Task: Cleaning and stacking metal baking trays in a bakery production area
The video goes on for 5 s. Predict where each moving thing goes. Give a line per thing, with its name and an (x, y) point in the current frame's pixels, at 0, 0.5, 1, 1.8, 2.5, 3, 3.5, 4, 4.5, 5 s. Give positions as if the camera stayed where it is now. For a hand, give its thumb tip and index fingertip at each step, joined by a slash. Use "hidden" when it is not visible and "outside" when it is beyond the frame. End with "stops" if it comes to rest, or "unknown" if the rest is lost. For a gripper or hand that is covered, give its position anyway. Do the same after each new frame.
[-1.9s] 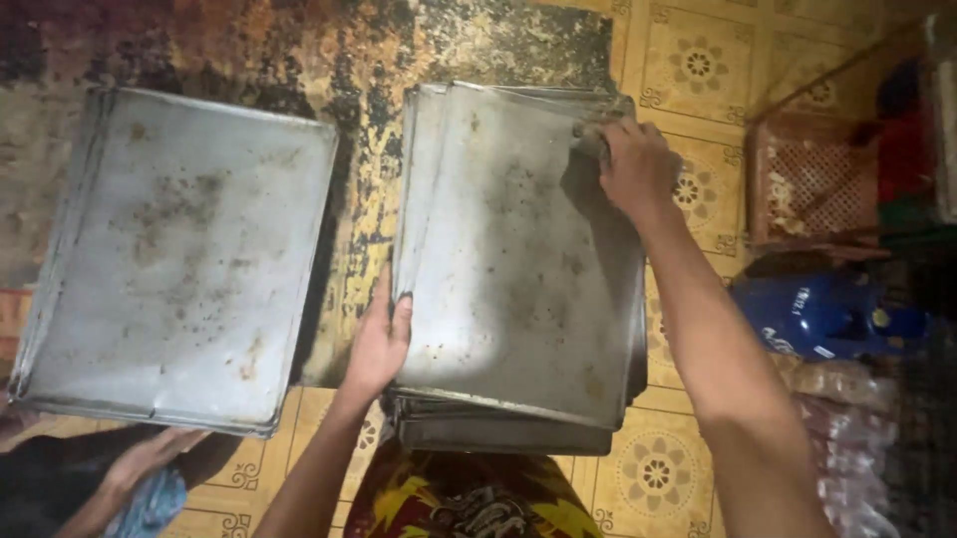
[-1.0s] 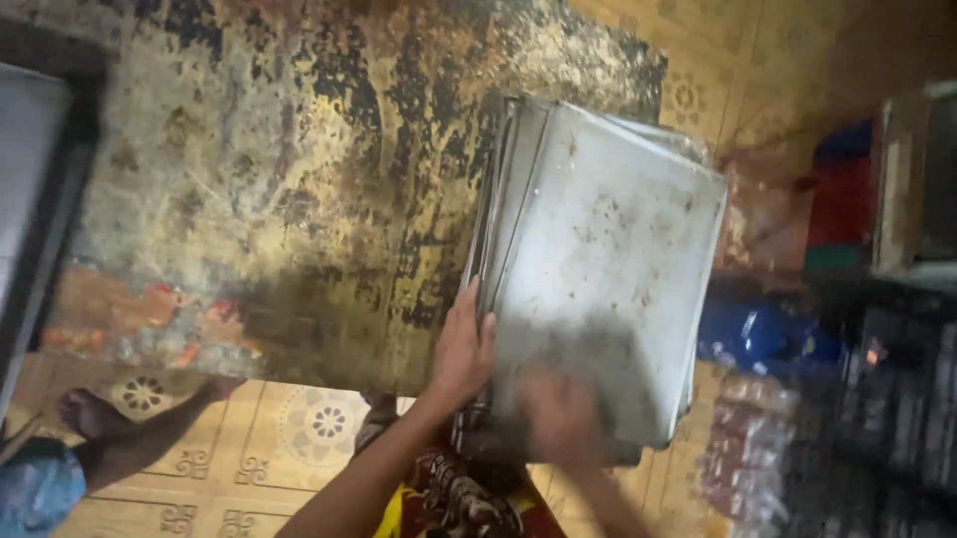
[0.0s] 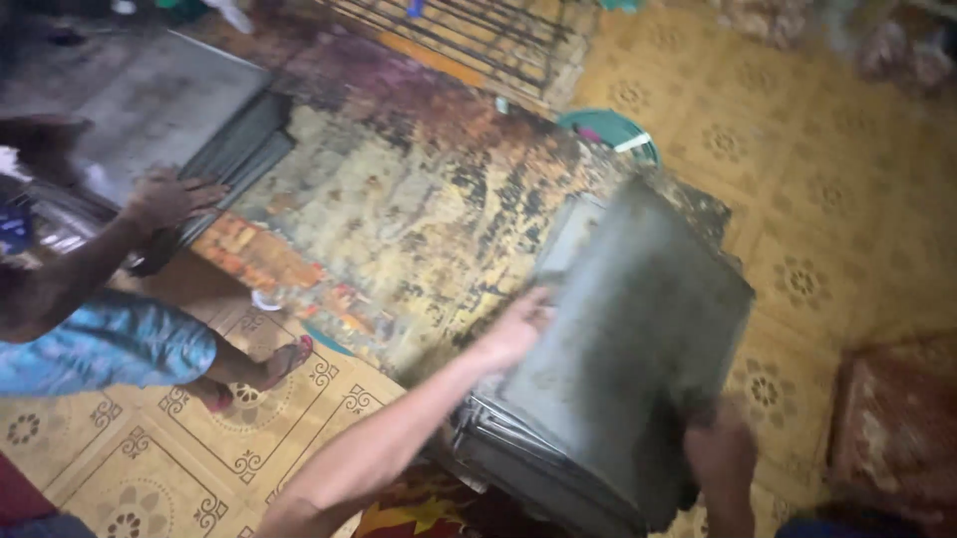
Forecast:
dark cleaning rag: (700, 415) (610, 360) (577, 427) (591, 356) (531, 378) (586, 355) (597, 220) (595, 216) (653, 291) (625, 353)
metal baking tray with rust specks: (628, 344) (429, 236) (399, 271) stops
metal baking tray with dark scorch mark: hidden (579, 317) (579, 317) (594, 287) (606, 319) (606, 315) (606, 314) (611, 320) (614, 335) (612, 321)
left hand: (555, 310)/(564, 297) (307, 214)/(314, 200) (397, 280)/(410, 273) (498, 308)/(497, 288) (496, 305)/(502, 288) (489, 293)/(501, 290) (490, 292)/(502, 289) (493, 293)/(505, 292) (506, 301)/(514, 295) (521, 304)/(526, 296)
right hand: (700, 406)/(707, 399) (611, 364)/(619, 339) (596, 463)/(576, 437) (592, 356)/(583, 337) (553, 378)/(538, 362) (568, 347)/(575, 339) (593, 228)/(593, 223) (593, 229)/(598, 214) (653, 291)/(650, 288) (624, 350)/(618, 335)

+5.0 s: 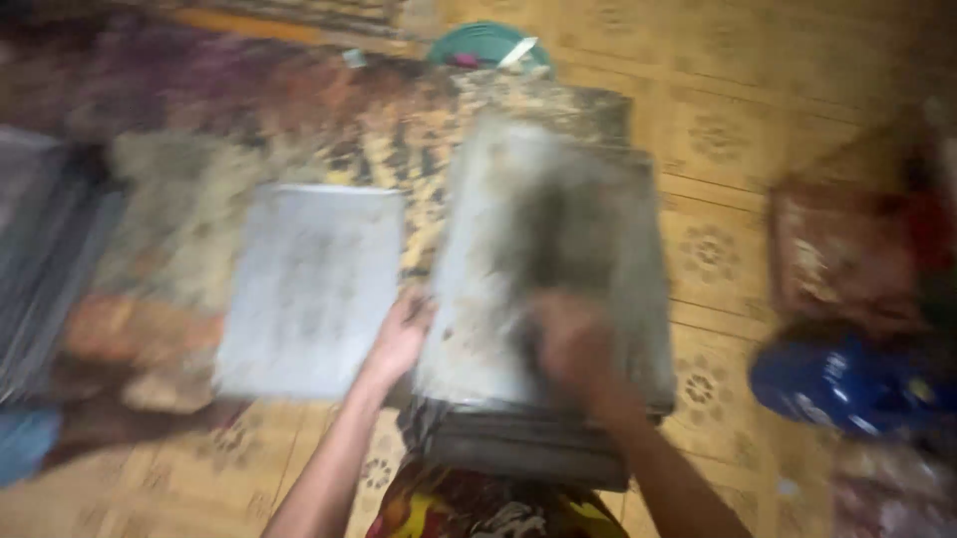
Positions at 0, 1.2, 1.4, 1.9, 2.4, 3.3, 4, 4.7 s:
dark cleaning rag: (546, 329) (549, 411) (597, 260) (506, 333) (441, 354) (530, 312) (547, 348) (597, 244)
metal baking tray with dark scorch mark: (541, 269) (315, 286) (315, 286) (315, 286) (315, 286) (315, 286) hidden hidden
metal baking tray with dark scorch mark: hidden (535, 266) (541, 269) (529, 257) (514, 256) (525, 265) (308, 284) (314, 279)
metal baking tray with dark streak: hidden hidden hidden hidden hidden hidden (490, 273) (537, 263)
left hand: (428, 304)/(433, 291) (434, 325)/(434, 303) (440, 309)/(438, 283) (417, 300)/(420, 284) (391, 291)/(404, 279) (419, 295)/(425, 283) (185, 326)/(188, 321) (441, 305)/(438, 283)
right hand: (544, 325)/(533, 312) (563, 412)/(550, 385) (599, 266)/(593, 243) (510, 330)/(499, 319) (448, 347)/(432, 339) (517, 309)/(505, 291) (554, 361)/(548, 337) (592, 247)/(591, 238)

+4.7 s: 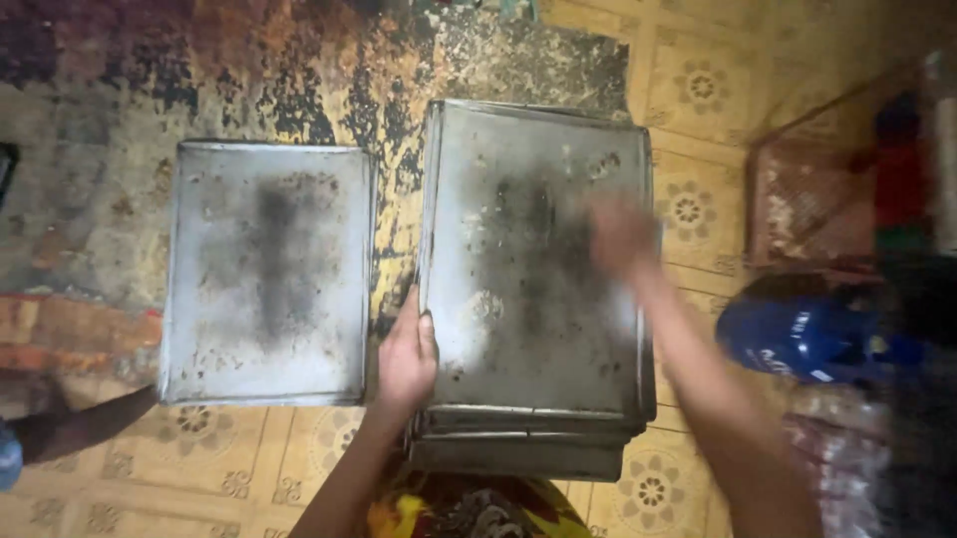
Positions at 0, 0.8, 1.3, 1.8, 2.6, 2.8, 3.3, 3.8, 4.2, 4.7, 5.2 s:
dark cleaning rag: (598, 232) (518, 209) (478, 151) (472, 420) (588, 372) (565, 375) (584, 250) (494, 305) (418, 353) (435, 232) (453, 245)
metal baking tray with dark streak: (534, 262) (503, 260) (501, 252) (521, 261) (263, 271) (268, 263) stops
mottled metal baking tray: hidden hidden hidden hidden (491, 259) (491, 259) (533, 261) (518, 244) (483, 238) (493, 247) (511, 253)
left hand: (424, 319)/(418, 289) (376, 307)/(386, 286) (365, 300)/(379, 278) (389, 318)/(393, 300) (98, 336)/(100, 311) (189, 307)/(192, 286) (424, 306)/(419, 275) (397, 305)/(400, 285) (355, 291)/(379, 276) (376, 286)/(388, 269) (381, 295)/(396, 279)
right hand: (593, 236)/(591, 224) (520, 202)/(520, 196) (482, 170)/(477, 145) (472, 444)/(451, 421) (587, 378)/(599, 372) (571, 396)/(576, 362) (596, 253)/(586, 228) (489, 300)/(492, 301) (423, 336)/(425, 325) (430, 241)/(422, 219) (453, 232)/(457, 230)

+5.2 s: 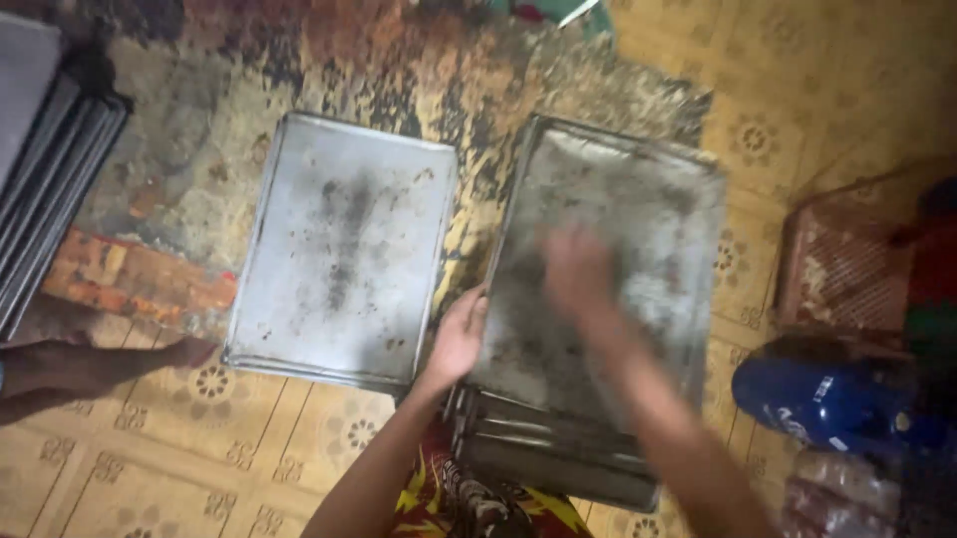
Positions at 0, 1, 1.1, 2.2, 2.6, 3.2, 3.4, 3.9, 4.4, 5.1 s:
dark cleaning rag: (553, 262) (663, 382) (663, 386) (590, 375) (556, 306) (552, 269) (555, 394) (647, 344) (646, 421) (667, 243)
mottled metal baking tray: (598, 276) (341, 246) (338, 253) (345, 246) (345, 246) (345, 246) (345, 246) (345, 246) hidden hidden
dented metal baking tray: hidden (589, 281) (589, 281) (600, 281) (587, 275) (589, 284) (597, 270) (424, 192) (348, 239) (348, 239)
left hand: (482, 298)/(493, 285) (201, 271)/(202, 254) (215, 275)/(212, 251) (485, 302)/(485, 278) (471, 292)/(483, 279) (474, 293)/(481, 282) (493, 302)/(493, 289) (291, 303)/(288, 266) (374, 315)/(371, 278) (497, 318)/(497, 301)
right hand: (557, 249)/(559, 248) (661, 390)/(673, 366) (665, 402)/(675, 373) (572, 350)/(561, 344) (557, 291)/(550, 282) (544, 266)/(544, 257) (570, 385)/(558, 373) (631, 349)/(645, 322) (646, 450)/(650, 416) (665, 252)/(656, 242)

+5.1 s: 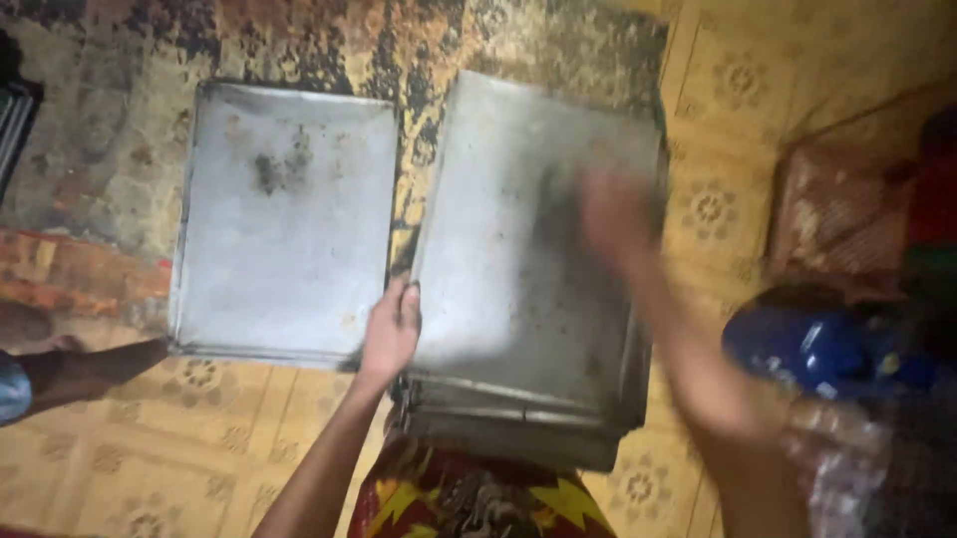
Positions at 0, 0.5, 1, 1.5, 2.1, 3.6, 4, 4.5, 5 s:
dark cleaning rag: (595, 206) (530, 144) (477, 153) (473, 412) (562, 321) (488, 346) (524, 187) (477, 137) (546, 268)
plain metal baking tray: (535, 247) (530, 246) (517, 248) (529, 251) (308, 206) (281, 227) stops
metal baking tray with dark spot: hidden hidden hidden hidden (498, 302) (505, 232) (507, 236) (527, 247) (533, 221)
left hand: (416, 297)/(421, 279) (398, 286)/(407, 267) (375, 281)/(388, 264) (399, 298)/(407, 289) (115, 289)/(116, 255) (407, 309)/(388, 274) (389, 321)/(381, 286) (387, 307)/(393, 277) (425, 309)/(418, 273)
right hand: (592, 216)/(585, 206) (542, 159)/(540, 132) (481, 163)/(484, 150) (485, 410)/(456, 389) (555, 318)/(565, 284) (474, 339)/(461, 321) (526, 174)/(520, 167) (477, 155)/(473, 132) (529, 255)/(528, 249)

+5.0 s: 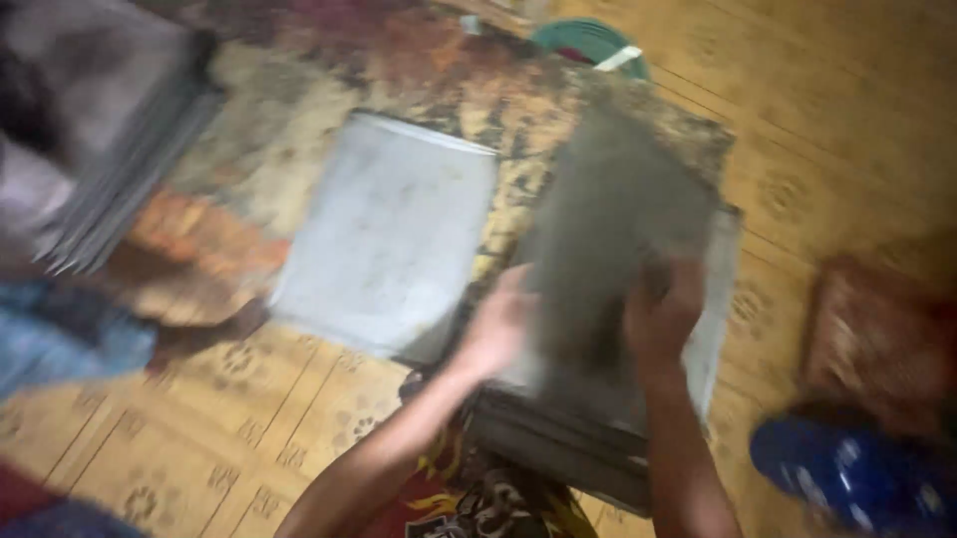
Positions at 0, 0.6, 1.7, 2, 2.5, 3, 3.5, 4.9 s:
dark cleaning rag: (655, 281) (627, 332) (588, 378) (645, 204) (598, 216) (604, 406) (668, 273) (659, 346)
metal baking tray with dark spot: (613, 262) (388, 230) (389, 227) (389, 227) (389, 227) (389, 227) (389, 227) hidden
gray metal baking tray: hidden (604, 297) (621, 296) (616, 281) (598, 285) (609, 297) (683, 277) (392, 221)
stained metal baking tray: hidden hidden hidden hidden hidden hidden (581, 270) (616, 285)
left hand: (535, 304)/(530, 277) (279, 232)/(279, 216) (523, 295)/(524, 272) (514, 287)/(518, 265) (498, 281)/(505, 261) (516, 302)/(517, 285) (610, 300)/(602, 258) (519, 300)/(513, 272)
right hand: (644, 268)/(641, 265) (623, 371)/(639, 331) (579, 357)/(571, 353) (650, 217)/(649, 202) (593, 225)/(599, 212) (605, 411)/(591, 393) (682, 271)/(696, 255) (660, 332)/(661, 330)

